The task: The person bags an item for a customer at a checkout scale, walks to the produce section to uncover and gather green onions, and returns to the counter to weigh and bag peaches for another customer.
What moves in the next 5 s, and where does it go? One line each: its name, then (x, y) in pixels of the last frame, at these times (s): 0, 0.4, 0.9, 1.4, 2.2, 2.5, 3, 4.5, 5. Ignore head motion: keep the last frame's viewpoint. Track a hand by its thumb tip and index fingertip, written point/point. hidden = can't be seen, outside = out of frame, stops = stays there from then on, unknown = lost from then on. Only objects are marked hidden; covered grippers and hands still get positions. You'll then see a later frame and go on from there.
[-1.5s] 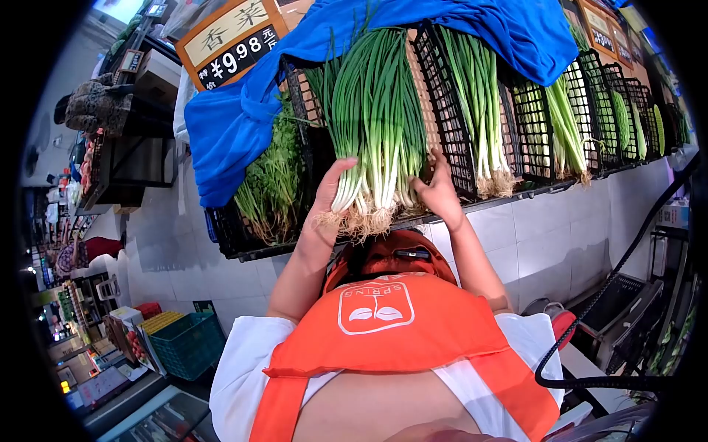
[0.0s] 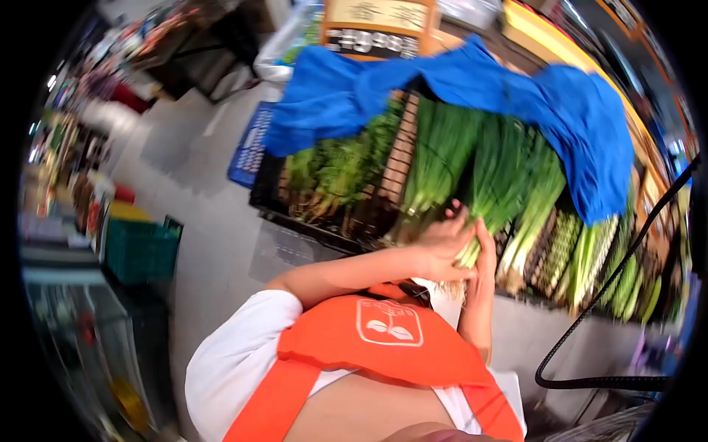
large bunch of green onions: (492, 190) (564, 244) (604, 317) (579, 262) (494, 183) (493, 178) (493, 176) (470, 232) (470, 232)
small bunch of green onions: (442, 166) (467, 200) (433, 156) (420, 113) (457, 183) (441, 197) stops
blue cloth: (459, 80) (459, 80) (459, 80) (459, 80) (459, 80) (459, 80) (481, 81) (496, 44) (483, 97)
left hand: (466, 270)/(476, 215) (458, 241)/(454, 208) (419, 181)/(427, 170) (448, 198)/(451, 152) (466, 236)/(466, 190) (434, 102)/(445, 66) (448, 74)/(441, 65) outside (318, 19)/(325, 10)
right hand: (480, 220)/(461, 208) (565, 292)/(563, 250) (591, 349)/(614, 284) (567, 283)/(576, 246) (475, 216)/(504, 207) (465, 220)/(500, 211) (473, 198)/(512, 195) (659, 150)/(667, 141) (630, 226)/(635, 201)

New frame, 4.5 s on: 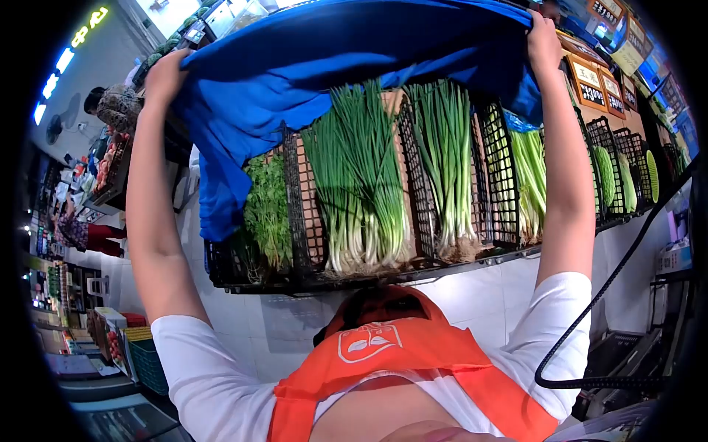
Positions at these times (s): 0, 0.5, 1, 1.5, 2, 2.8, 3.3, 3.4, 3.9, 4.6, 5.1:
blue cloth: (354, 50) (372, 102) (397, 121) (406, 106) stops
bundle of loose green onion leaves: hidden hidden (560, 106) (560, 106) (560, 106) (560, 106) (560, 106) (559, 106) (544, 104) (588, 103) (591, 150)
left hand: (188, 65)/(190, 53) (187, 133)/(188, 123) (214, 205)/(206, 194) (445, 350)/(459, 339) (535, 372)/(542, 367) (631, 236)/(629, 231) (628, 191)/(618, 182) (626, 196)/(614, 183) (628, 208)/(615, 195) (622, 134)/(607, 136) (627, 147)/(620, 145)
right hand: (530, 27)/(533, 11) (555, 122)/(542, 95) (519, 224)/(535, 201) (500, 349)/(497, 343) (558, 366)/(554, 361) (644, 250)/(641, 241) (592, 138)/(593, 109) (580, 132)/(578, 100) (568, 124)/(563, 108) (611, 104)/(608, 103) (617, 167)/(616, 146)

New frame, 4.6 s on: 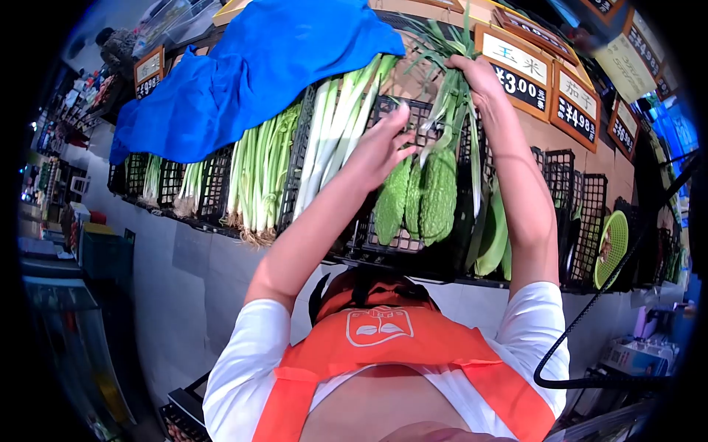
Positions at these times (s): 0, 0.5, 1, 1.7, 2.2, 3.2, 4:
bundle of loose green onion leaves: (454, 77) (400, 143) (367, 151) (191, 247) (187, 263) (195, 258) (209, 235)
few green leaf scraps: hidden (470, 94) (470, 94) (397, 95) (435, 66) (411, 77) (383, 188)
left hand: (401, 104)/(408, 115) (422, 135)/(438, 136) (363, 129)/(378, 123) (152, 230)/(149, 214) (151, 250)/(149, 240) (159, 242)/(159, 235) (176, 210)/(177, 204)
right hand: (447, 60)/(444, 61) (409, 176)/(408, 133) (387, 189)/(391, 122) (402, 95)/(410, 91) (431, 77)/(442, 74) (406, 84)/(400, 87) (386, 165)/(377, 189)

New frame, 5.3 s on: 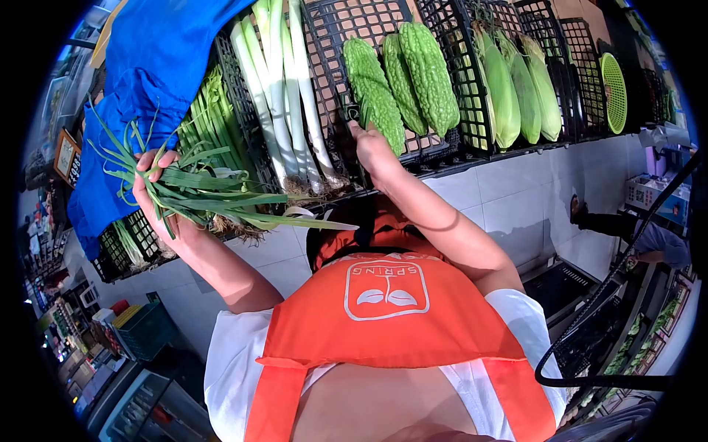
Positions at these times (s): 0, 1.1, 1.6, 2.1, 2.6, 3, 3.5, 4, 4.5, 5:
bundle of loose green onion leaves: (188, 188) (192, 161) (193, 158) (400, 110) (596, 324) (594, 339) (620, 325) (631, 321) (645, 275) (660, 230)
few green leaf scraps: (361, 117) (445, 129) (424, 153) (575, 236) (562, 362) (565, 364) (597, 352) (615, 339) (629, 313) (650, 279)
left hand: (139, 173)/(139, 159) (144, 144)/(144, 131) (144, 132)/(145, 126) (364, 37)/(379, 25) (602, 324)/(596, 324) (596, 342)/(591, 344) (622, 327)/(618, 328) (634, 320)/(632, 321) (649, 272)/(648, 273) (665, 224)/(664, 226)
right hand: (353, 122)/(351, 126) (447, 140)/(441, 127) (423, 153)/(422, 159) (574, 234)/(561, 254) (565, 359)/(558, 362) (566, 361)/(563, 363) (598, 350)/(596, 349) (616, 337)/(614, 337) (630, 311)/(628, 313) (650, 278)/(648, 279)

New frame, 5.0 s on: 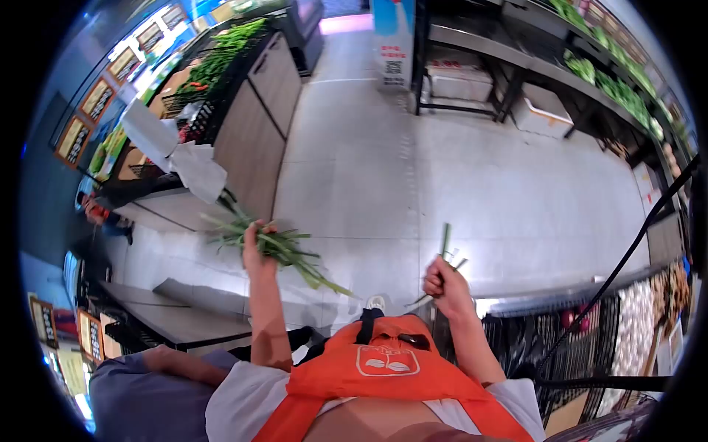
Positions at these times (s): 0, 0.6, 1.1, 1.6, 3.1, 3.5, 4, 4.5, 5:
bundle of loose green onion leaves: (269, 243) (391, 124) (456, 90) (514, 86) hidden hidden hidden (558, 110) (558, 110)
few green leaf scraps: (446, 256) (537, 167) (559, 115) (575, 130) (606, 132) (591, 125) hidden hidden hidden
left hand: (251, 224)/(258, 223) (403, 88)/(407, 92) (474, 62)/(477, 64) (531, 61)/(532, 64) (545, 97)/(546, 99) (537, 104)/(537, 107) (531, 96)/(530, 99) (567, 98)/(565, 100) (650, 90)/(656, 101)
right hand: (439, 257)/(438, 275) (535, 166)/(534, 173) (557, 113)/(555, 117) (573, 129)/(571, 129) (606, 133)/(605, 130) (589, 125)/(589, 124) (573, 100)/(571, 105) (609, 124)/(606, 126) (604, 195)/(602, 195)

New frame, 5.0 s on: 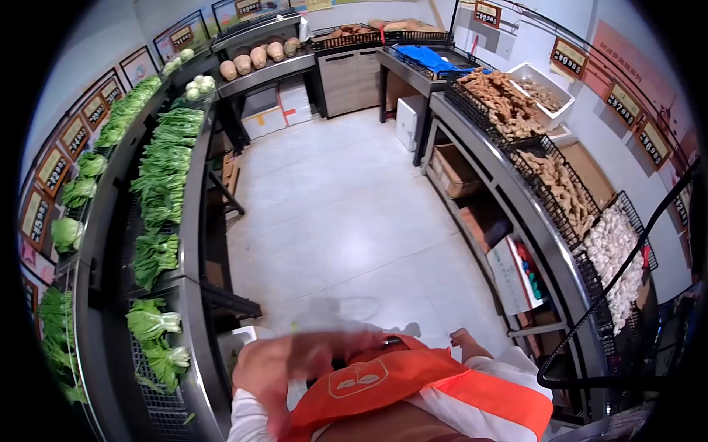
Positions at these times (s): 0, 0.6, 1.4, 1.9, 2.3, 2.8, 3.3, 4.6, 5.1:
left hand: (282, 426)/(346, 341) (241, 291)/(284, 210) (279, 328)/(279, 337) (330, 305)/(327, 327) (327, 290)/(318, 310) (382, 302)/(387, 315) (466, 306)/(472, 307) (505, 379)/(502, 370) (555, 411)/(554, 407)
right hand: (448, 333)/(449, 338) (404, 300)/(405, 303) (327, 236)/(330, 238) (284, 215)/(287, 217) (343, 216)/(345, 215) (304, 227)/(306, 227) (378, 335)/(376, 329) outside outside

